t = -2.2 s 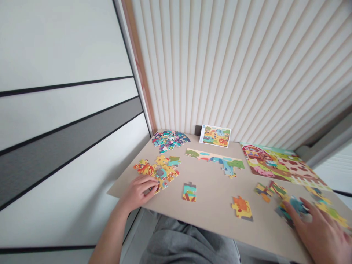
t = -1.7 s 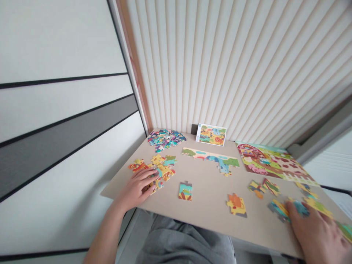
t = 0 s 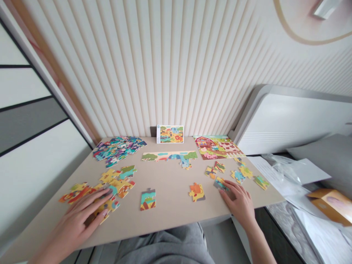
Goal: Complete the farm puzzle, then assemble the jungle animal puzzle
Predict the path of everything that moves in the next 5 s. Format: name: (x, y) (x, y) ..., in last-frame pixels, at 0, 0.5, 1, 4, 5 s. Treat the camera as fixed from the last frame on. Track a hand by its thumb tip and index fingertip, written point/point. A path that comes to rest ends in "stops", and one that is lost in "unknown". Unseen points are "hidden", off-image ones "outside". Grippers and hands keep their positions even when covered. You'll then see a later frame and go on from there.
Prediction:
left hand: (104, 213)/(112, 195) (102, 211)/(107, 203) (103, 206)/(104, 196) (86, 202)/(87, 197) unknown

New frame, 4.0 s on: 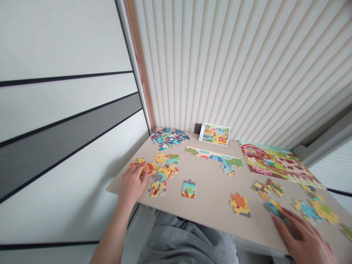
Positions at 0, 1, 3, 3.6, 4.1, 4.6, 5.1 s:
blue elephant puzzle piece: (307, 210) (307, 210) (307, 210) (301, 212) (288, 196) (251, 180) (218, 164)

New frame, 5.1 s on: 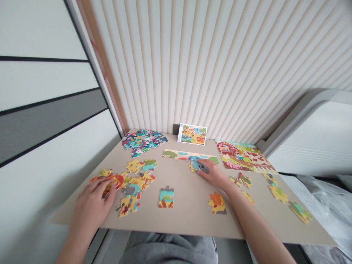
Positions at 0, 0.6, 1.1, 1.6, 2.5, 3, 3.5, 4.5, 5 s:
left hand: (115, 187)/(113, 181) (114, 187)/(113, 181) (115, 187)/(113, 181) (114, 187)/(114, 181) (114, 187)/(114, 181) (114, 187)/(114, 181) (101, 188)/(105, 178) (108, 186)/(109, 182) (109, 186)/(111, 182)
right hand: (198, 172)/(196, 160) (199, 172)/(196, 162) (198, 171)/(195, 164) (218, 163)/(214, 161) (221, 163)/(218, 161) (219, 164)/(216, 163) stops

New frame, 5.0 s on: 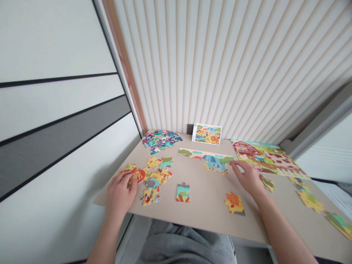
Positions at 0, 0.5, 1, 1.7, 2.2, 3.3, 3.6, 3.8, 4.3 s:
green and turquoise puzzle piece: (166, 162) (166, 162) (171, 163) (183, 169) (183, 170) (157, 166) (160, 165) stops
red and green leaf puzzle piece: (267, 183) (267, 183) (267, 183) (267, 183) (267, 183) (268, 182) (277, 184) (283, 187) (283, 191)
left hand: (134, 178)/(135, 175) (167, 168)/(167, 165) (175, 167)/(173, 162) (179, 172)/(184, 164) (181, 176)/(185, 166) (154, 172)/(156, 160) (157, 171)/(159, 160) (158, 170)/(161, 160) (165, 199)/(172, 186)
right hand: (233, 165)/(230, 164) (231, 166)/(227, 166) (230, 166)/(226, 166) (229, 167)/(225, 167) (229, 167)/(225, 167) (268, 189)/(268, 178) (276, 191)/(278, 178) (286, 194)/(285, 179) (287, 198)/(280, 186)

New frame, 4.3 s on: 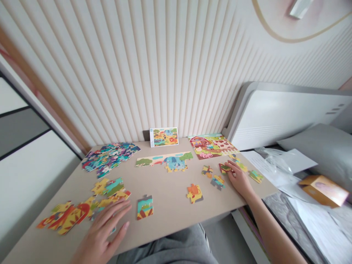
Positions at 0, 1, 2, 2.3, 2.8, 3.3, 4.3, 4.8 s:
red and green leaf puzzle piece: (225, 168) (229, 165) (155, 180) (154, 180) (156, 185) (157, 188) (155, 186) (155, 180)
left hand: (124, 224)/(131, 206) (130, 227)/(137, 207) stops
right hand: (229, 171)/(224, 165) (233, 168)/(235, 167) (166, 172)/(163, 173) (164, 182)/(158, 176) (160, 188)/(158, 180) (161, 183)/(159, 177) (162, 189)/(155, 181) (160, 187)/(156, 176)

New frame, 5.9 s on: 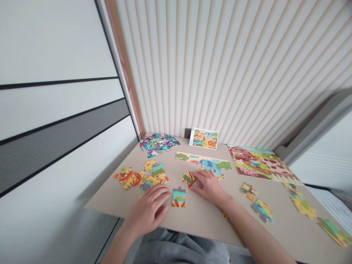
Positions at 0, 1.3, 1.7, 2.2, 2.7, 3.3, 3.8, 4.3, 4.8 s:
red and green leaf puzzle piece: (189, 179) (197, 181) (268, 187) (279, 199) (277, 198) (274, 196) stops
yellow, gray and orange puzzle piece: (249, 191) (249, 191) (249, 191) (249, 191) (249, 191) (243, 189) (189, 168) (177, 165) (177, 164)
left hand: (164, 206)/(173, 194) (163, 207)/(169, 193) (163, 207)/(170, 193) (164, 206)/(171, 193) (164, 206)/(171, 194) (167, 203)/(175, 193) (172, 155)/(176, 154) (172, 161)/(175, 162) (172, 162)/(179, 159)
right hand: (192, 186)/(191, 174) (192, 189)/(197, 173) (261, 188)/(267, 183) (272, 197)/(279, 194) (252, 198)/(253, 186) (244, 195)/(243, 183) (190, 174)/(187, 160) (179, 170)/(177, 161) (179, 169)/(177, 165)

